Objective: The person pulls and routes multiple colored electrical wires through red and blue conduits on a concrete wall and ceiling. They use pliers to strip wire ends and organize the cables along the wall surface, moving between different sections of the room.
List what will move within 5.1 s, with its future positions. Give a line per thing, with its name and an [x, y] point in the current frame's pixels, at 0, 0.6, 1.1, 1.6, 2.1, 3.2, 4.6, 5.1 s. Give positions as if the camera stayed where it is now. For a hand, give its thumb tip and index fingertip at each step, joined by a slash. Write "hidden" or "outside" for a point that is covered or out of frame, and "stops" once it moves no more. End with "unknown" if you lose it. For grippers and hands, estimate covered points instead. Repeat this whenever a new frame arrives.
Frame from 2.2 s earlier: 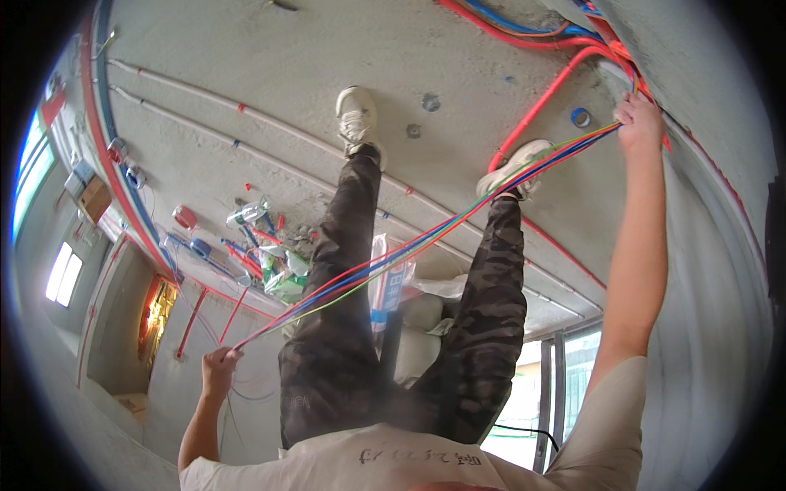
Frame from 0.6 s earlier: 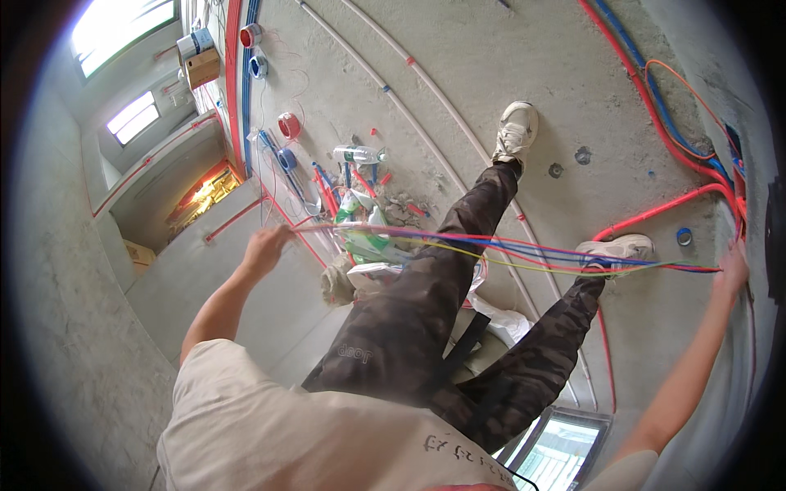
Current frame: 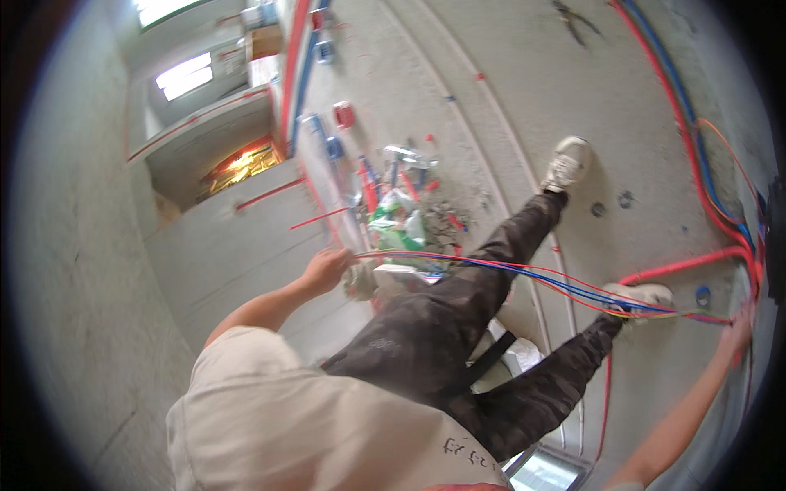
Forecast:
bundle of multicolored wires: [534, 275] [523, 260] [523, 257] [531, 255] [537, 257] [539, 252] [551, 319] [529, 328]
left hand: [353, 264]/[349, 261] [369, 259]/[363, 257] [378, 260]/[371, 259] [387, 256]/[382, 255] [391, 255]/[384, 255] [396, 258]/[391, 257] [406, 305]/[405, 302] [387, 284]/[386, 287]
right hand: [745, 303]/[750, 296] [746, 306]/[750, 299] [747, 301]/[748, 293] [743, 309]/[746, 302] [746, 308]/[749, 302] [738, 319]/[738, 321] [721, 355]/[740, 340] [714, 355]/[736, 339]

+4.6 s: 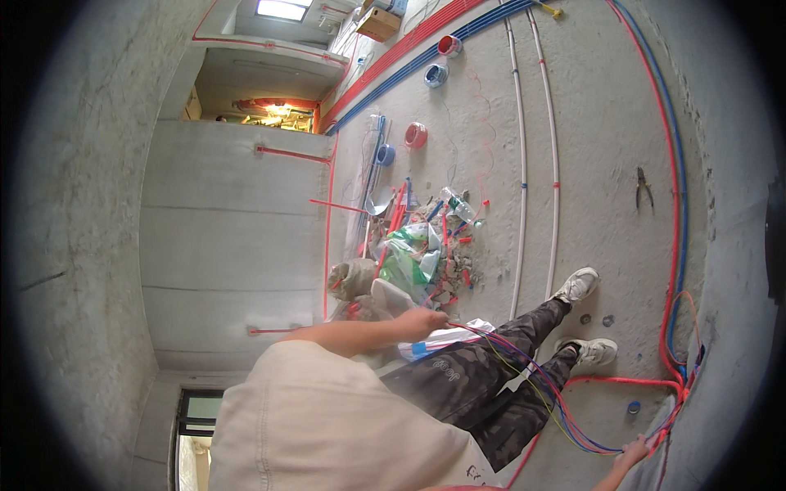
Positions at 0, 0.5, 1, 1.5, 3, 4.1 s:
bundle of multicolored wires: [540, 374] [525, 376] [526, 350] [535, 358] [551, 365] [545, 370]
left hand: [444, 329]/[441, 326] [425, 305]/[420, 307] [415, 270]/[416, 273] [405, 272]/[417, 269] [352, 265]/[360, 265] [351, 273]/[359, 274]
right hand: [642, 437]/[657, 432] [638, 433]/[655, 428] [640, 425]/[651, 426] [644, 422]/[656, 421] [652, 394]/[660, 402] [660, 411]/[658, 404]

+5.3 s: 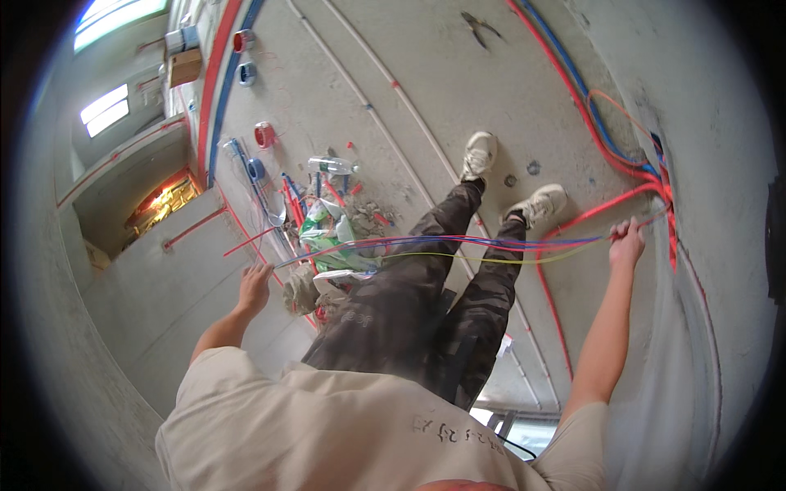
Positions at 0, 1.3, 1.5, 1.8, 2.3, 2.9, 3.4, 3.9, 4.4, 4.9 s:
bundle of multicolored wires: [448, 243] [424, 168] [418, 168] [408, 179] [374, 153] [340, 156] [337, 98] [363, 135] [354, 120] [339, 107]
pliers with dark and yellow handles: [478, 27] [478, 27] [478, 27] [478, 27] [478, 27] [478, 27] [478, 27] [480, 27] [419, 46] [288, 191]
left hand: [266, 277]/[272, 269] [275, 188]/[282, 187] [271, 181]/[278, 182] [265, 183]/[272, 182] [238, 169]/[245, 165] [243, 168]/[248, 162] [268, 128]/[269, 132] [274, 152]/[277, 146] [251, 146]/[255, 141] [217, 144]/[221, 148]
right hand: [634, 217]/[630, 219] [472, 349]/[479, 334] [455, 338]/[459, 332] [438, 337]/[441, 333] [465, 338]/[463, 331] [485, 290]/[477, 285] [432, 84]/[436, 87] [482, 42]/[495, 21] [418, 58]/[432, 51] [286, 186]/[299, 188]

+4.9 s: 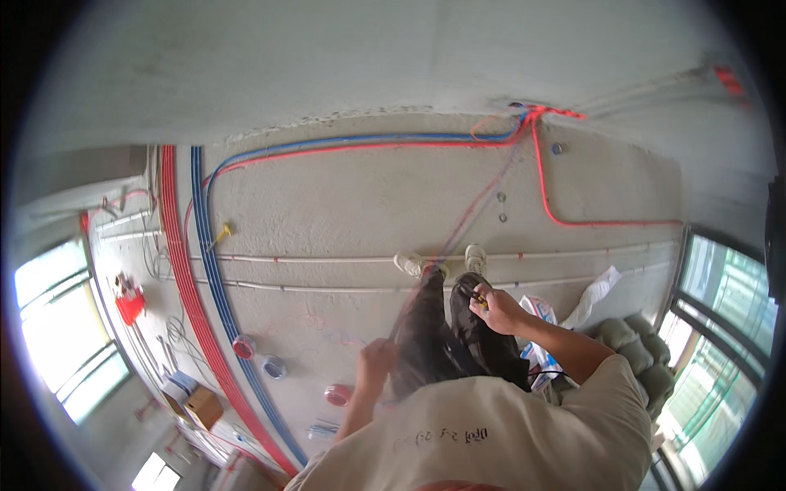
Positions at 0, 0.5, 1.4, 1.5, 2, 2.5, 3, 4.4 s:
bundle of multicolored wires: [448, 245] [528, 261] [517, 329] [510, 327] [382, 303] [314, 370] hidden hidden
pliers with dark and yellow handles: [479, 298] [517, 321] [565, 312] [554, 316] [422, 217] [297, 365] [264, 397] hidden
red wire coil: [244, 347] [244, 347] [244, 347] [244, 347] [244, 347] [244, 347] [244, 347] [267, 361]
blue wire coil: [274, 367] [274, 367] [274, 367] [274, 367] [274, 367] [274, 367] [274, 367] [270, 383]
left hand: [394, 348]/[397, 351] [473, 383]/[465, 382] [492, 368]/[486, 357] [489, 358]/[482, 349] [400, 378]/[389, 360] [329, 435]/[328, 432] [318, 447]/[321, 444] [281, 389]/[279, 389]
right hand: [472, 302]/[478, 298] [493, 341]/[496, 339] [546, 309]/[548, 305] [537, 309]/[534, 305] [400, 205]/[406, 202] [301, 359]/[302, 356] [278, 397]/[269, 388] [279, 351]/[280, 337]

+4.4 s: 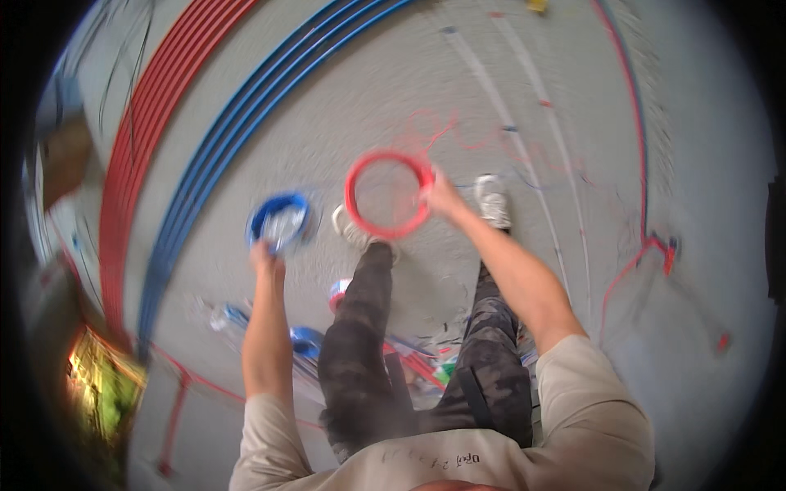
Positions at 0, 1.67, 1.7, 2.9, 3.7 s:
red wire coil: [389, 194] [654, 443] [653, 442] [624, 430] [579, 443]
blue wire coil: [279, 223] [698, 272] [698, 277] [658, 334] [614, 381]
left hand: [267, 239]/[263, 236] [711, 288]/[712, 281] [711, 292]/[712, 286] [665, 347]/[667, 343] [617, 391]/[616, 389]
right hand: [416, 193]/[425, 167] [643, 443]/[648, 439] [642, 441]/[647, 438] [618, 429]/[618, 428] [574, 442]/[573, 442]

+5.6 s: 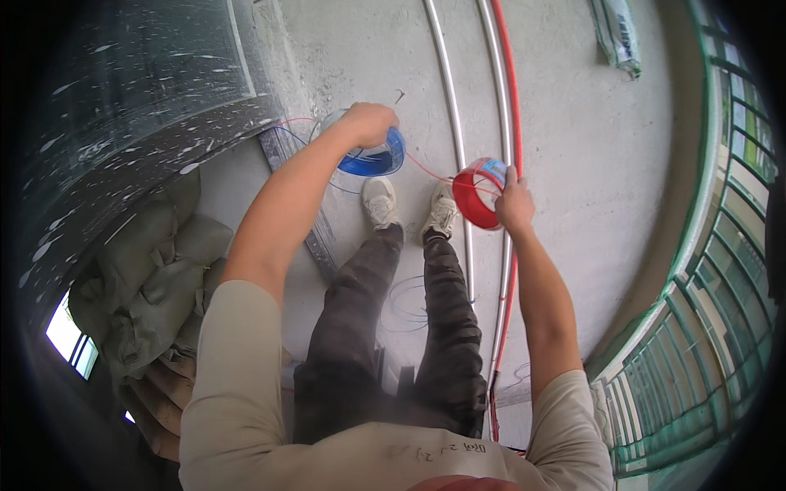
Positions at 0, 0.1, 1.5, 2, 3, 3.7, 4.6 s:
red wire coil: [484, 195] [487, 192] [495, 148] stops
blue wire coil: [366, 146] [365, 147] [389, 69] stops
pair of red and blue wires: [295, 125] [298, 124] [316, 109] [286, 154] [201, 273] [138, 315] [199, 392]
left hand: [373, 139]/[388, 133] [377, 132]/[391, 131] [321, 106]/[313, 120] [280, 157]/[284, 150] [390, 354]/[397, 344] [140, 314]/[147, 318] [195, 396]/[210, 403]
right hand: [500, 209]/[507, 184] [510, 190]/[513, 167] [390, 150]/[386, 135] [429, 223]/[423, 212] [189, 305]/[198, 300] [367, 463]/[371, 450] [393, 421]/[368, 408]

